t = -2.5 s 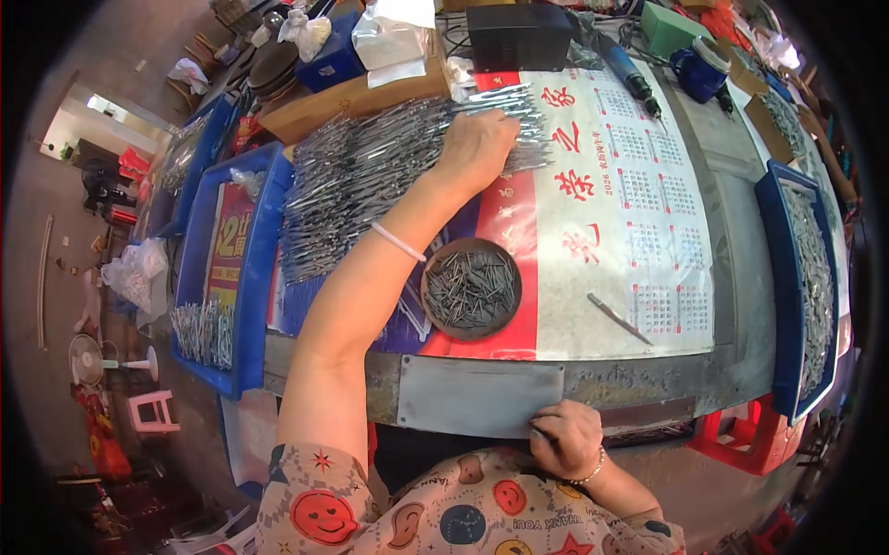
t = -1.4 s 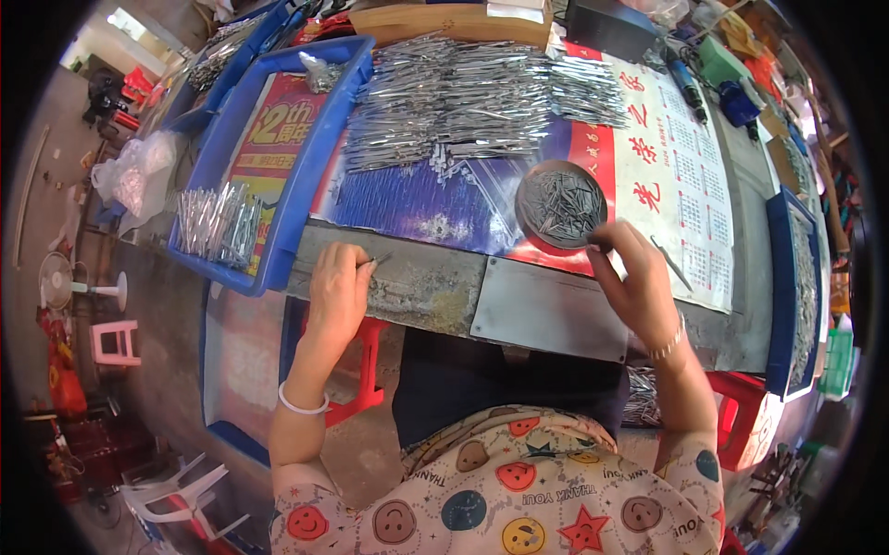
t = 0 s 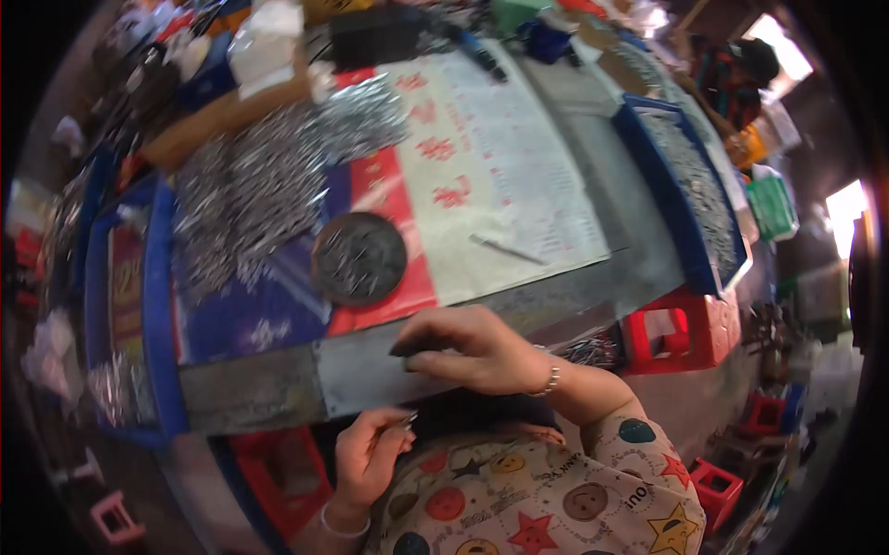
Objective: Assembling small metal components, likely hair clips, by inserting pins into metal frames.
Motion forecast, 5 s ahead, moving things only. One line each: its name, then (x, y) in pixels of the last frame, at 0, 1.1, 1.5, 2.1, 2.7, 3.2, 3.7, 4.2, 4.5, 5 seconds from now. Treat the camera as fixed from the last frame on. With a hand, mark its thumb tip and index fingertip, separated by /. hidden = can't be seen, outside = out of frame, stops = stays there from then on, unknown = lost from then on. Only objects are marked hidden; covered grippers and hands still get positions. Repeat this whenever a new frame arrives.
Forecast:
slim silver metal clip: (410, 419) (422, 417) (420, 417) (416, 419) (416, 413) (413, 401) (360, 192) hidden hidden hidden
left hand: (396, 427)/(404, 414) (413, 429)/(419, 417) (411, 429)/(418, 419) (411, 429)/(412, 418) (402, 430)/(397, 418) (403, 420)/(392, 401) (353, 205)/(349, 195) (369, 118)/(368, 103) (300, 254)/(295, 231) (119, 422)/(114, 415)
right hand: (416, 365)/(397, 347) (428, 393)/(431, 390) (427, 387)/(432, 389) (428, 408)/(431, 399) (426, 401)/(430, 397) (427, 390)/(425, 383) (479, 359)/(482, 344) (470, 366)/(474, 353) (488, 351)/(486, 344) (472, 329)/(479, 328)

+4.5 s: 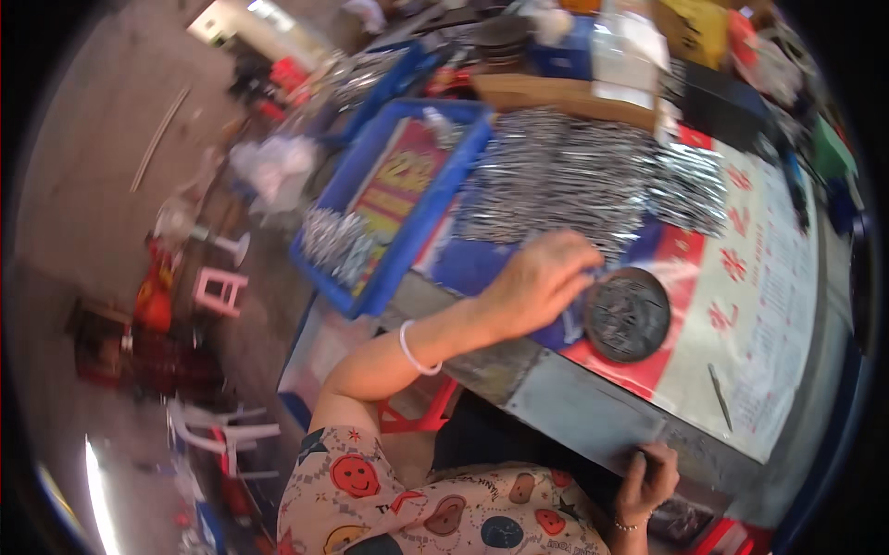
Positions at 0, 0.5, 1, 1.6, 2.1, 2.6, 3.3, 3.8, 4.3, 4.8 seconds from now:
bunch of silver metal clip frames: hidden hidden hidden (317, 228) (321, 225) (322, 222) (323, 224) (319, 224) (307, 222) (283, 212)
left hand: (584, 281)/(593, 260) (305, 268)/(304, 260) (346, 271)/(348, 263) (321, 239)/(305, 221) (333, 233)/(301, 217) (333, 229)/(306, 220) (330, 232)/(311, 219) (326, 233)/(311, 217) (316, 230)/(303, 213) (293, 220)/(280, 204)
right hand: (638, 457)/(643, 451) (646, 434)/(650, 437) (654, 434)/(656, 436) (656, 440)/(655, 440) (657, 438)/(656, 438) (654, 438)/(654, 438) (650, 438)/(652, 436) (649, 434)/(650, 432) stops

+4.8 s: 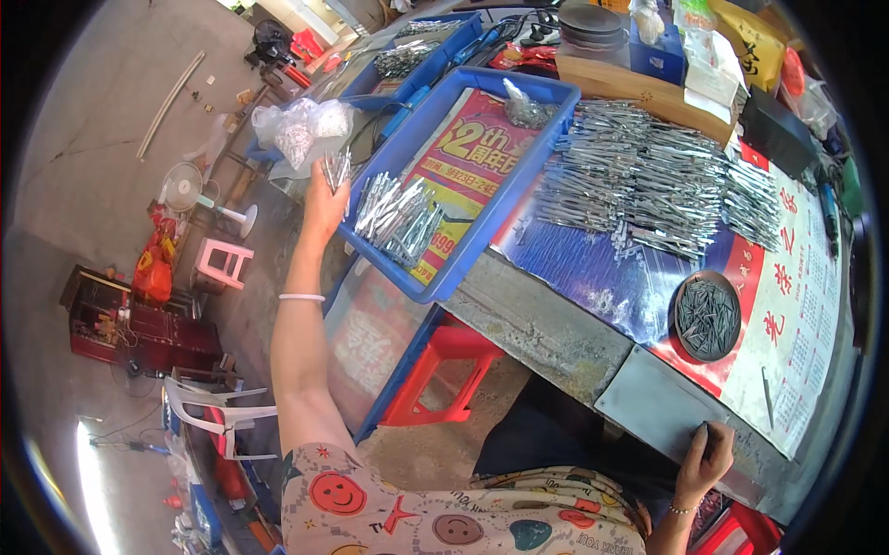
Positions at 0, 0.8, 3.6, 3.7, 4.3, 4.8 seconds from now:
bunch of silver metal clip frames: (336, 169) (602, 302) (587, 283) stops
slim silver metal clip: hidden hidden (547, 282) (547, 282) (534, 249) (537, 253)
left hand: (347, 179)/(332, 160) (574, 309)/(609, 284) unknown
right hand: (706, 430)/(706, 430) (693, 431)/(699, 432) (697, 423)/(702, 425) (698, 426)/(702, 426) (704, 415)/(710, 413) (720, 329)/(725, 315)

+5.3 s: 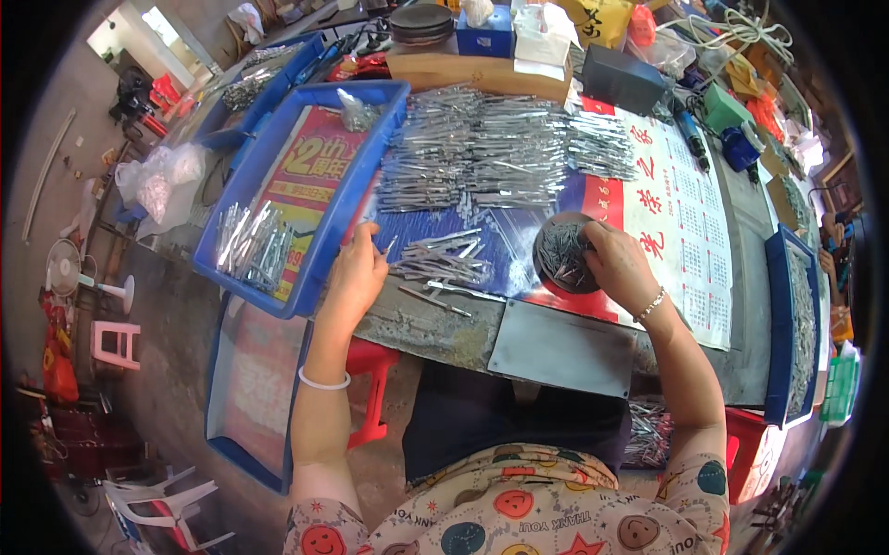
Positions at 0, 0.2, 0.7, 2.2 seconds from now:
slim silver metal clip: (389, 247) (385, 245) hidden (537, 435)
left hand: (377, 256)/(369, 230) (371, 251)/(370, 222) (357, 243)/(352, 213) (517, 443)/(524, 430)
right hand: (595, 251)/(592, 242) (593, 250)/(587, 232) (590, 339)/(591, 318) (561, 434)/(559, 420)

